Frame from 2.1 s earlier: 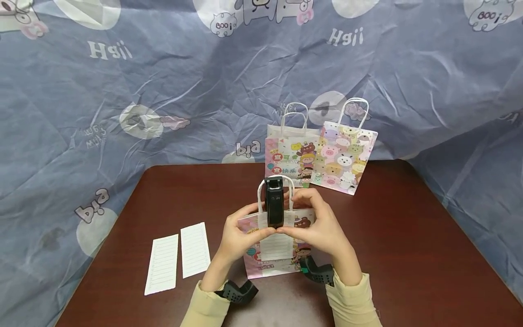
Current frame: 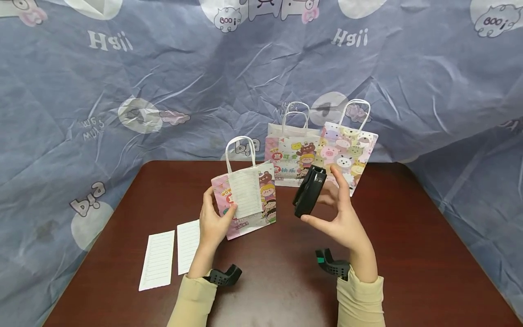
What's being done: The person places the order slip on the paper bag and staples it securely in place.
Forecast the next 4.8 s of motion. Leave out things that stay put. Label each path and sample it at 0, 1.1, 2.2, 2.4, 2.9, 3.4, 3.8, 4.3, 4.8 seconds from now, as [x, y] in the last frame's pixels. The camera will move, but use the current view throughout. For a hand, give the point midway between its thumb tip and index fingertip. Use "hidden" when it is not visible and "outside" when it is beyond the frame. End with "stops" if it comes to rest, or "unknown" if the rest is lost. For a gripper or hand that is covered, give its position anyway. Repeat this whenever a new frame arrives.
pink cartoon paper bag with stapled slip: [246, 200] [242, 187] [234, 178] [233, 176] [227, 171] [222, 166] stops
black stapler: [310, 191] [323, 197] [331, 212] [330, 216] [328, 219] stops
left hand: [232, 196] [230, 202] [223, 197] [221, 195] [216, 190] [212, 185] [211, 182] [211, 183] [209, 193]
right hand: [324, 195] [337, 198] [343, 211] [341, 213] [340, 215] [340, 216] [339, 216] [340, 213] [340, 210]

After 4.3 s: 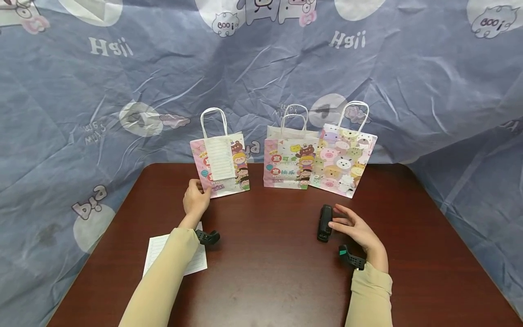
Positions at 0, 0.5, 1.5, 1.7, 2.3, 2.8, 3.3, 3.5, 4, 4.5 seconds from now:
left hand: [211, 185] [208, 195] [203, 220] [202, 226] [200, 231] [200, 230] [201, 229] [201, 229] [204, 230] [207, 231]
right hand: [340, 215] [340, 212] [338, 201] [334, 195] [327, 181] [322, 174] [316, 169] [316, 167] [318, 165] [319, 162]

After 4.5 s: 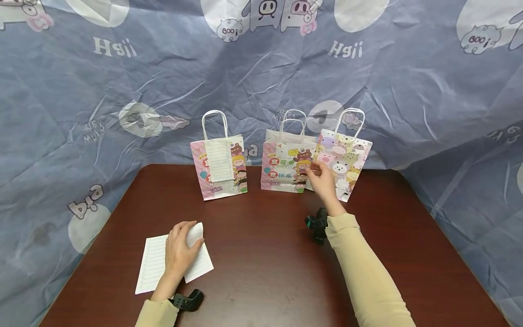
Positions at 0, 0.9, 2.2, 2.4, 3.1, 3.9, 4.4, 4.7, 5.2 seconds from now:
pink cartoon paper bag: [288, 163] [286, 165] [285, 174] [284, 176] [281, 184] [279, 193] [278, 195] [278, 197] [276, 202]
white lined order slip: [197, 253] [204, 255] [219, 244] [222, 242] [236, 232] [251, 223] [258, 220] stops
left hand: [205, 232] [203, 231] [222, 220] [227, 219] [243, 214] [258, 211] [263, 210] stops
right hand: [315, 165] [314, 165] [315, 176] [315, 177] [312, 185] [311, 193] [310, 196] [310, 196] [305, 199]

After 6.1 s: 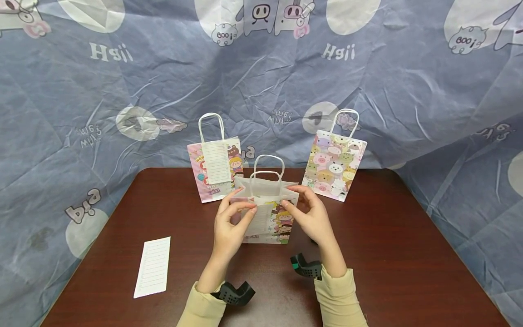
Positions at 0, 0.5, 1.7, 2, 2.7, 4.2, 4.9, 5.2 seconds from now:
pink cartoon paper bag: [265, 213] [264, 216] [264, 222] [264, 223] [263, 224] [262, 233] stops
white lined order slip: [257, 220] [259, 222] [264, 224] [264, 225] [263, 226] [263, 230] stops
left hand: [261, 208] [262, 208] [247, 209] [246, 203] [253, 209] [256, 211] stops
right hand: [291, 196] [284, 202] [287, 197] [286, 201] [287, 204] [280, 210] [278, 215] [277, 215]

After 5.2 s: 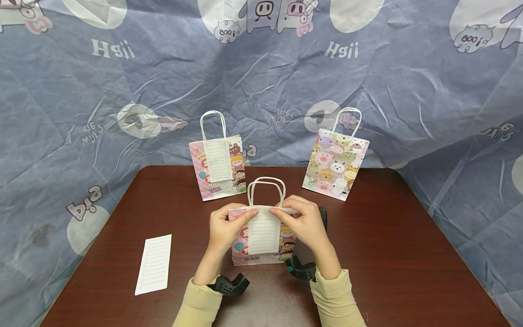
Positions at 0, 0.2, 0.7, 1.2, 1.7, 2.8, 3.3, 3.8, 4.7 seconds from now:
right hand: [280, 214] [281, 215] [284, 212] [317, 193] [323, 193] [320, 203] stops

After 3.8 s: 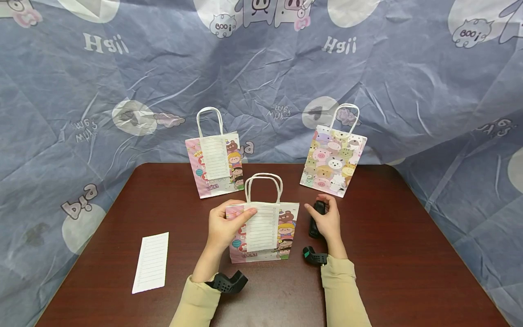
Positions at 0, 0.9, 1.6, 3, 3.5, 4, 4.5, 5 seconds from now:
black stapler: [316, 220] [314, 216] [317, 214] [327, 204] hidden hidden hidden hidden
pink cartoon paper bag: [262, 233] [262, 232] [262, 232] [263, 233] [266, 235] [268, 237] [273, 241] [277, 245]
white lined order slip: [262, 227] [262, 227] [262, 228] [264, 229] [266, 230] [270, 233] [274, 236] [280, 241]
left hand: [257, 209] [257, 209] [257, 209] [259, 211] [262, 213] [267, 215] [274, 220] [280, 224]
right hand: [319, 201] [318, 202] [318, 201] [323, 188] [322, 192] [307, 198] [300, 203] [303, 204]

